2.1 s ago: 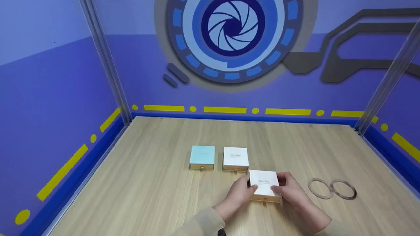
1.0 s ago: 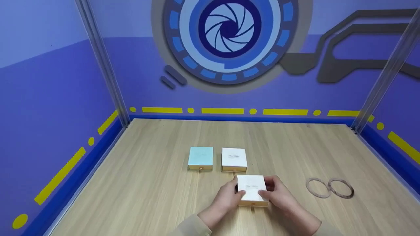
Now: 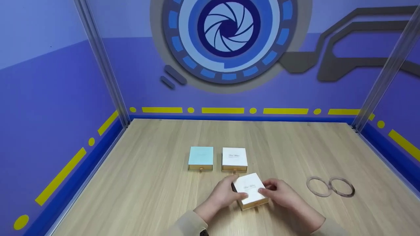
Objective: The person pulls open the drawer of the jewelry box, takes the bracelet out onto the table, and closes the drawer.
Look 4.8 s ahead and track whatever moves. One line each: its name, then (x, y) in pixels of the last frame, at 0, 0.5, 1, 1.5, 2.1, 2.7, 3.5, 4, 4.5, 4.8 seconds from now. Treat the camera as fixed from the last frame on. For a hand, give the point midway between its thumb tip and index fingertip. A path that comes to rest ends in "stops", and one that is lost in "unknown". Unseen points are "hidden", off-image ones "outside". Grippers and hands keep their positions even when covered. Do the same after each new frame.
right hand: (260, 189) (266, 189) (267, 184) (265, 183) (264, 183) (265, 182) (267, 191) stops

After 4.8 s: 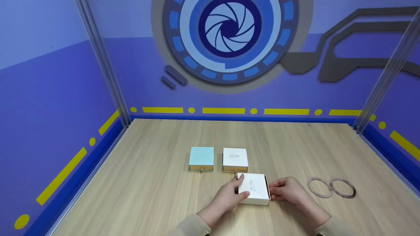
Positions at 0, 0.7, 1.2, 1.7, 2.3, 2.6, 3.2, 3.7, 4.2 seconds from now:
right hand: (270, 192) (273, 193) (275, 193) (280, 193) (281, 193) (283, 193) (286, 193) stops

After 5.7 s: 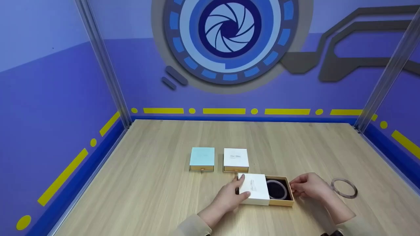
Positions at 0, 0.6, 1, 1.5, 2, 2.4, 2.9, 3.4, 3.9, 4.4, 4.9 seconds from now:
translucent pale purple bracelet: (276, 190) (276, 190) (276, 190) (276, 190) (276, 189) (277, 188) (277, 187) (280, 186) (288, 185) (306, 184) (326, 182)
right hand: (293, 189) (280, 180) (277, 184) (281, 183) (282, 182) (281, 181) (281, 182) (286, 181) (296, 180) (313, 180) (333, 181)

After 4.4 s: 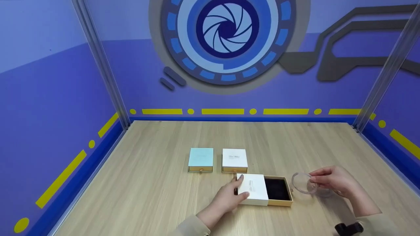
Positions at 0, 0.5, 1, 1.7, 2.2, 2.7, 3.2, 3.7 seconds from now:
translucent pale purple bracelet: (304, 184) (324, 182) (342, 182) (366, 182) (367, 185) stops
right hand: (312, 180) (331, 181) unknown

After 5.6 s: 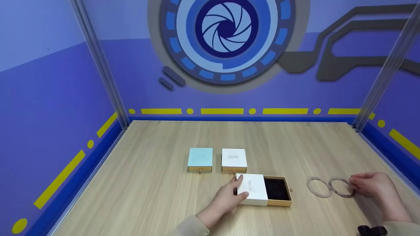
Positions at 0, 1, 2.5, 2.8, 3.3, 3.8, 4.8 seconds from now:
right hand: (350, 183) (327, 180) (297, 187) (293, 188) (289, 190) (288, 191) (285, 191)

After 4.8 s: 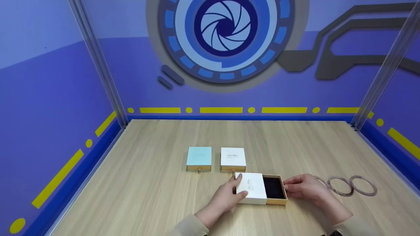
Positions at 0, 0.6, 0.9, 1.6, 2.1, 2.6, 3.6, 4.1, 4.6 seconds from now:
right hand: (284, 189) (281, 189) (280, 189) (277, 189) (273, 188) (271, 188) (266, 189) (265, 189) (266, 184)

